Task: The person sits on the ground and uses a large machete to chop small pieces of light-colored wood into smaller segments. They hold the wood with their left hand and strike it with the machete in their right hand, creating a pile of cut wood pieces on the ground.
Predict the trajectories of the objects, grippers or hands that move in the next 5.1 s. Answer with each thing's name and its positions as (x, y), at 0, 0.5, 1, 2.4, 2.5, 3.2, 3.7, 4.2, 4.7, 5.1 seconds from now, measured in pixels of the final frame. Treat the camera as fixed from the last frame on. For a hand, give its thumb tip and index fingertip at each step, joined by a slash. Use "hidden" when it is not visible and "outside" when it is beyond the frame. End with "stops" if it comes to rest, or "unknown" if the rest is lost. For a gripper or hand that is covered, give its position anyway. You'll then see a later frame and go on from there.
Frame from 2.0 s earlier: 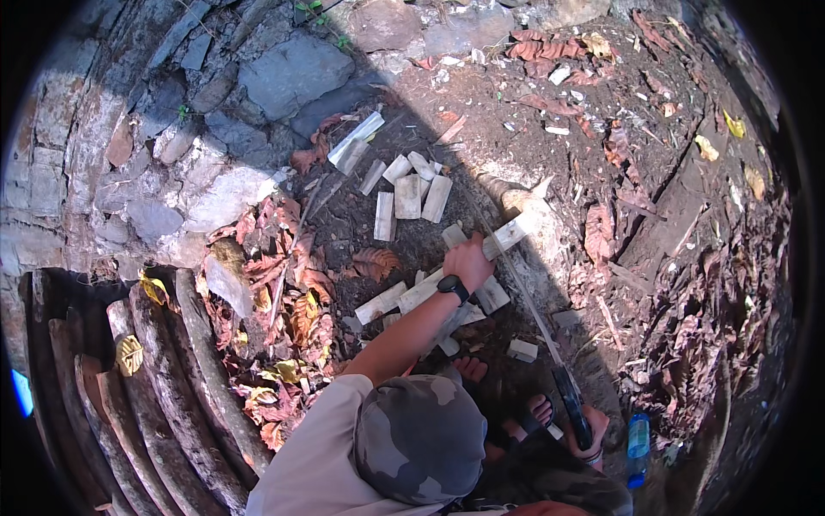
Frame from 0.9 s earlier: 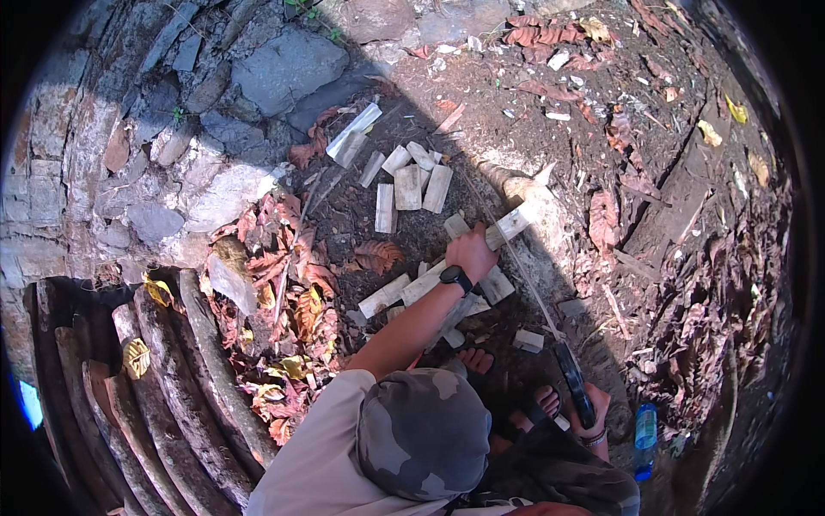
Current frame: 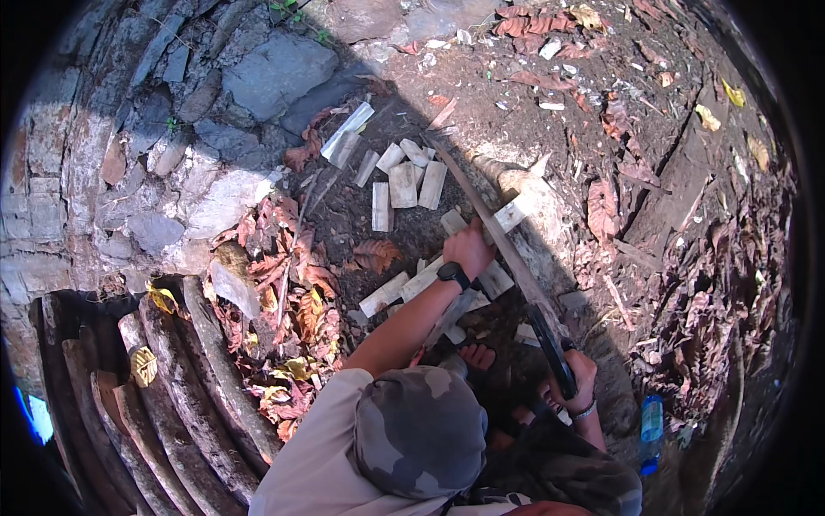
hand saw with black handle: (518, 271) (527, 283) (543, 313) (511, 269) (512, 269) (540, 324) (529, 302) (514, 274) (507, 263) (527, 303)
right hand: (556, 372)/(562, 369) (563, 386)/(573, 380) (574, 408)/(582, 406) (551, 369)/(560, 359) (554, 375)/(564, 366) (571, 418)/(579, 415) (566, 406)/(576, 400) (554, 378)/(566, 371) (545, 360)/(555, 352) (559, 409)/(571, 399)

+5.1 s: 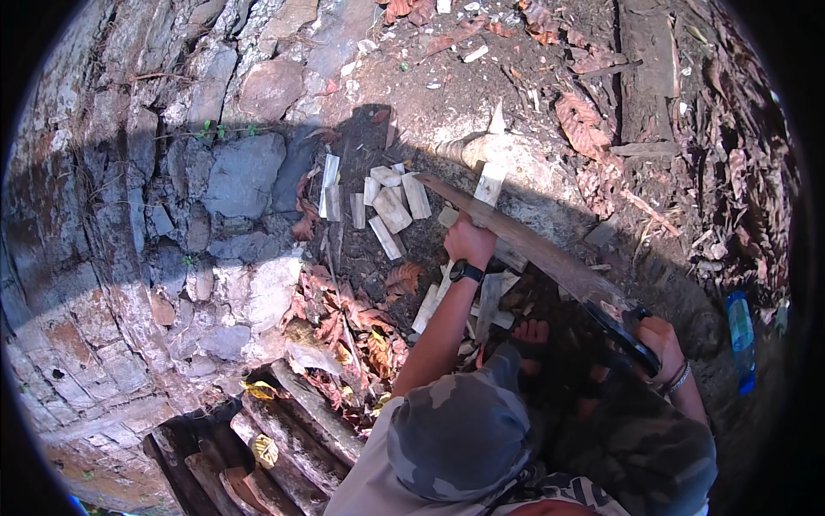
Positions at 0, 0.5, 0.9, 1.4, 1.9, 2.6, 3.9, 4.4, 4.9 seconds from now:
hand saw with black handle: (549, 262) (572, 283) (549, 257) (503, 235) (491, 228) (500, 231) (502, 223) (539, 246) (589, 275)
left hand: (488, 220)/(472, 221) (487, 220)/(469, 216) (489, 220)/(470, 219) (487, 228)/(469, 228) (488, 226)/(472, 225) (496, 234)/(481, 231) (495, 216)/(478, 213) stops
right hand: (625, 358)/(634, 341) (643, 373)/(655, 362) (629, 349)/(639, 338) (582, 317)/(589, 303) (579, 316)/(588, 302) (578, 315)/(584, 301) (583, 306)/(591, 293) (622, 334)/(628, 325) (654, 367)/(665, 361)

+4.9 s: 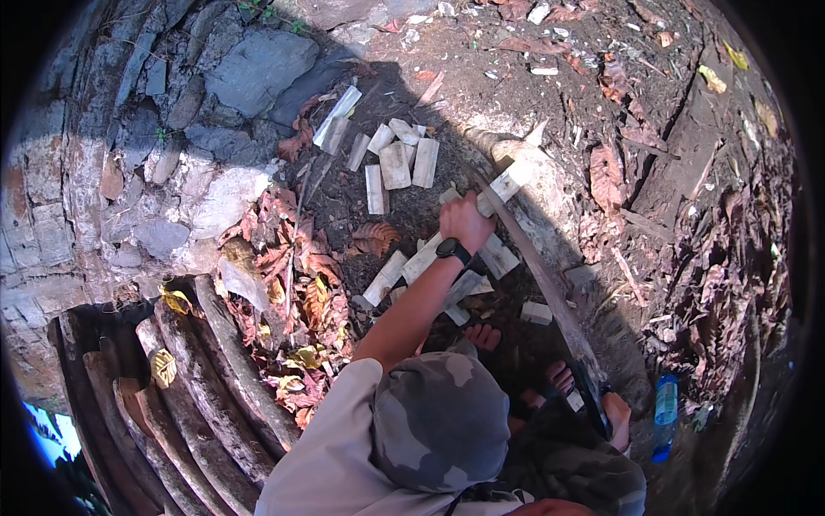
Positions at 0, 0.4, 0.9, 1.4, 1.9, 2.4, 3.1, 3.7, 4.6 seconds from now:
hand saw with black handle: (557, 307) (529, 253) (506, 225) (505, 224) (514, 239) (553, 295) (517, 239) (517, 238) (546, 284)
right hand: (587, 410)/(599, 408) (570, 361)/(581, 357) (550, 328)/(562, 324) (550, 334)/(561, 327) (555, 345)/(566, 338) (589, 402)/(599, 400) (560, 352)/(572, 347) (564, 350)/(574, 348) (583, 402)/(598, 401)

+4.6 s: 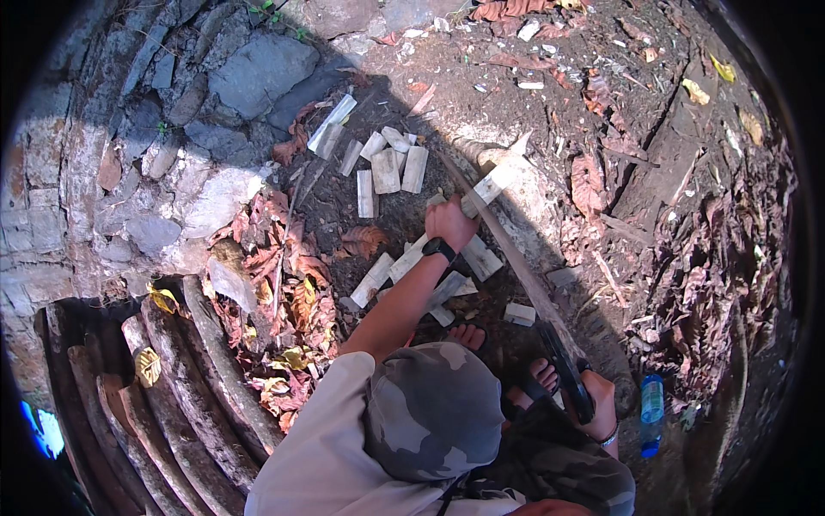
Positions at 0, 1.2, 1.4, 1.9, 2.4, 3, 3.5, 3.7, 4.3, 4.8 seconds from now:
hand saw with black handle: (528, 284) (504, 244) (535, 286) (523, 262) (499, 231) (497, 234) (495, 229) (527, 270) (536, 279) (509, 245)
right hand: (568, 398)/(583, 396) (543, 349)/(555, 346) (572, 399)/(582, 397) (562, 371)/(577, 370) (545, 336)/(555, 336) (545, 342)/(557, 339) (540, 335)/(552, 332) (566, 381)/(579, 380) (573, 388)/(584, 386) (551, 351)/(563, 345)

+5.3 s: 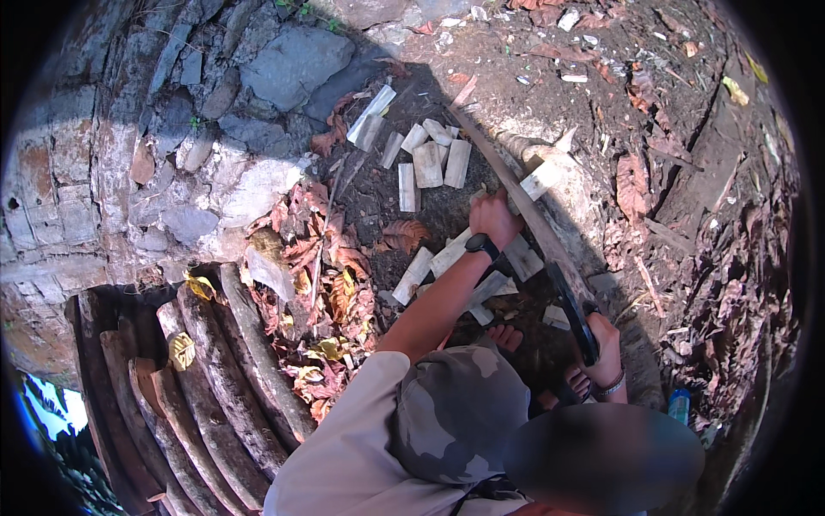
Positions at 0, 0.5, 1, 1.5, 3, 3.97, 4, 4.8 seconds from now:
hand saw with black handle: (541, 235) (542, 235) (567, 282) (574, 302) (565, 292) (537, 229) (539, 235) (575, 315)
right hand: (579, 347)/(591, 343) (584, 352)/(595, 348) (596, 392)/(604, 388) (596, 410)/(606, 407) (593, 406)/(604, 403) (566, 345)/(580, 333) (568, 351)/(582, 339) (597, 424)/(607, 424)

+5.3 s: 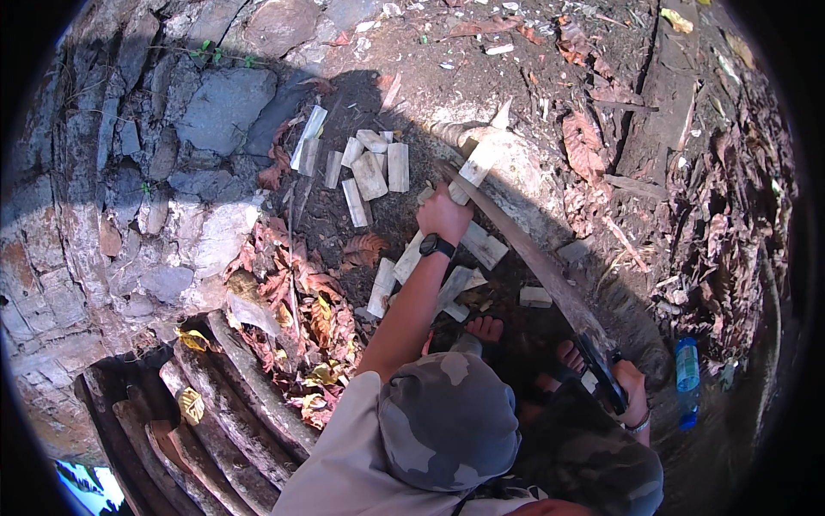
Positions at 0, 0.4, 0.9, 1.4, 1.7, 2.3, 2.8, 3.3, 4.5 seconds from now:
hand saw with black handle: (552, 281) (490, 219) (574, 275) (562, 266) (550, 263) (542, 259) (548, 265) (547, 265) (572, 254)
left hand: (468, 202)/(446, 195) (466, 202)/(448, 193) (472, 204)/(452, 194) (420, 251)/(426, 212) (429, 239)/(423, 221) (427, 236)/(417, 217) (427, 238)/(415, 220) (428, 236)/(417, 219) (442, 226)/(423, 202)
right hand: (597, 388)/(608, 381) (542, 317)/(558, 310) (624, 368)/(630, 356) (614, 377)/(618, 345) (612, 363)/(608, 336) (610, 354)/(600, 329) (608, 354)/(600, 331) (607, 354)/(598, 329) (632, 333)/(641, 315)

